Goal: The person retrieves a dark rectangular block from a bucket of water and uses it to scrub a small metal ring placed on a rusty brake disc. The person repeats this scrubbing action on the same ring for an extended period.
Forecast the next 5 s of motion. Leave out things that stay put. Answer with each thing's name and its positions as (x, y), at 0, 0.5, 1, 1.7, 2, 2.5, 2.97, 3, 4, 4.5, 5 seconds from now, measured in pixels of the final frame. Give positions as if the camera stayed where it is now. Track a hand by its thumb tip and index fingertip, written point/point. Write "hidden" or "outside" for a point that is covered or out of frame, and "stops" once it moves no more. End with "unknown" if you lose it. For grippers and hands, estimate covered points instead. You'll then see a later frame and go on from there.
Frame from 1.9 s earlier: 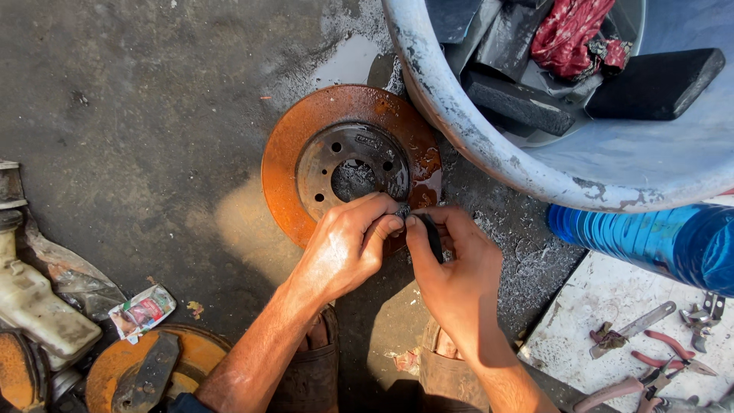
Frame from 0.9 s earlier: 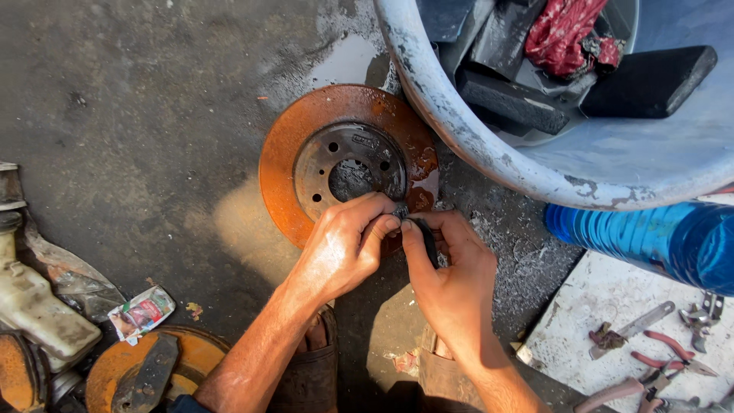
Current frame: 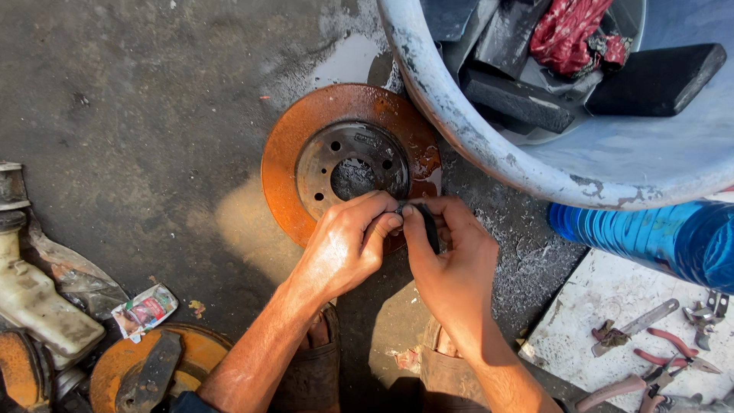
dark rectangular abrasive piece: (429, 228) (427, 231) (431, 235) (426, 234) (440, 204) (438, 260) (420, 230) (420, 229) (413, 212) (436, 196) (435, 210)
right hand: (414, 214)/(414, 212) (415, 215)/(413, 213) (415, 221)/(412, 219) (410, 213)/(410, 213) (422, 187)/(423, 191) (440, 242)/(427, 229) (423, 231)/(414, 232) (420, 228)/(415, 228) (418, 211)/(423, 199) (442, 194)/(444, 188) (445, 212)/(433, 211)

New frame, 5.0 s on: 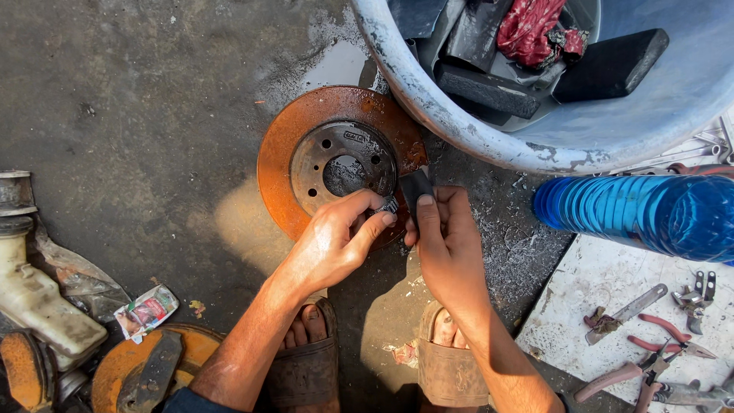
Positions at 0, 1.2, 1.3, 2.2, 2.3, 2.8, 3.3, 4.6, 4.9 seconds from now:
small metal roller bearing ring: (389, 205) (374, 198) (371, 198) (372, 194) (382, 195) (388, 199) (387, 204) stops
dark rectangular abrasive piece: (420, 200) (402, 220) (400, 219) (421, 240) (413, 242) (422, 244) (416, 226) stops
right hand: (429, 200)/(419, 202) (401, 234)/(400, 216) (399, 244)/(395, 234) (425, 224)/(420, 227) (417, 229)/(415, 235) (414, 219)/(413, 216) (400, 212)/(410, 212) (403, 211)/(408, 205) (404, 208)/(406, 206)

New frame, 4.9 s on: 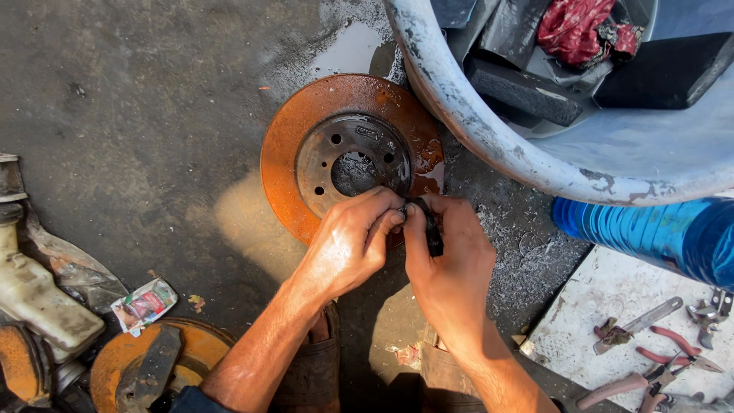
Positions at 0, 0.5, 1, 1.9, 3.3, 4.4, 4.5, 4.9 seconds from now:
right hand: (420, 210)/(422, 207) (418, 213)/(423, 206) (424, 211)/(426, 209) (419, 212)/(423, 207) (420, 217)/(424, 212) (427, 223)/(429, 211) (423, 223)/(426, 211) (421, 215)/(428, 215)

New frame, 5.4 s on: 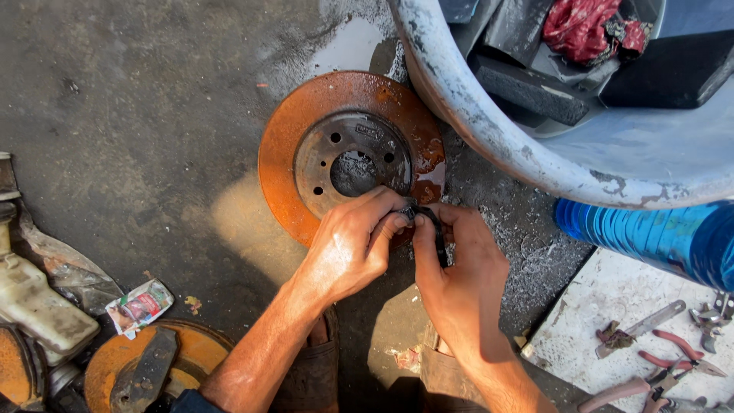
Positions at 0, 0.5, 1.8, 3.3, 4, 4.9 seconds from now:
dark rectangular abrasive piece: (437, 235) (433, 226) (435, 238) (432, 219) (429, 220) (427, 206)
right hand: (425, 220)/(426, 211) (421, 215)/(421, 209) (424, 224)/(424, 216) (424, 225)/(440, 204) (424, 219)/(424, 211) (419, 206)/(425, 197)

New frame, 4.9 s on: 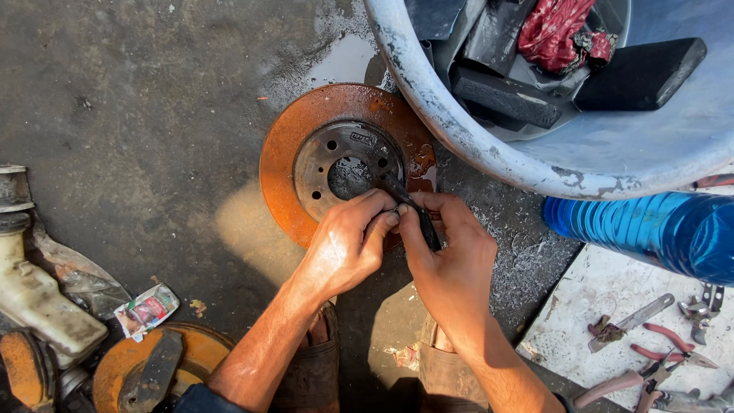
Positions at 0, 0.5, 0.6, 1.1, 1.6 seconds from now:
small metal roller bearing ring: (395, 210) (394, 200) (391, 205) (393, 223) (435, 240)
dark rectangular abrasive piece: (417, 212) (427, 228) (421, 234) (422, 250) (456, 242)
left hand: (392, 214)/(394, 226) (409, 219)/(403, 217) (407, 220)/(400, 222) (406, 233)/(395, 239) (440, 278)/(438, 246)
right hand: (410, 212)/(415, 203) (420, 233)/(414, 227) (416, 236)/(412, 231) (414, 247)/(409, 249) (454, 226)/(445, 224)

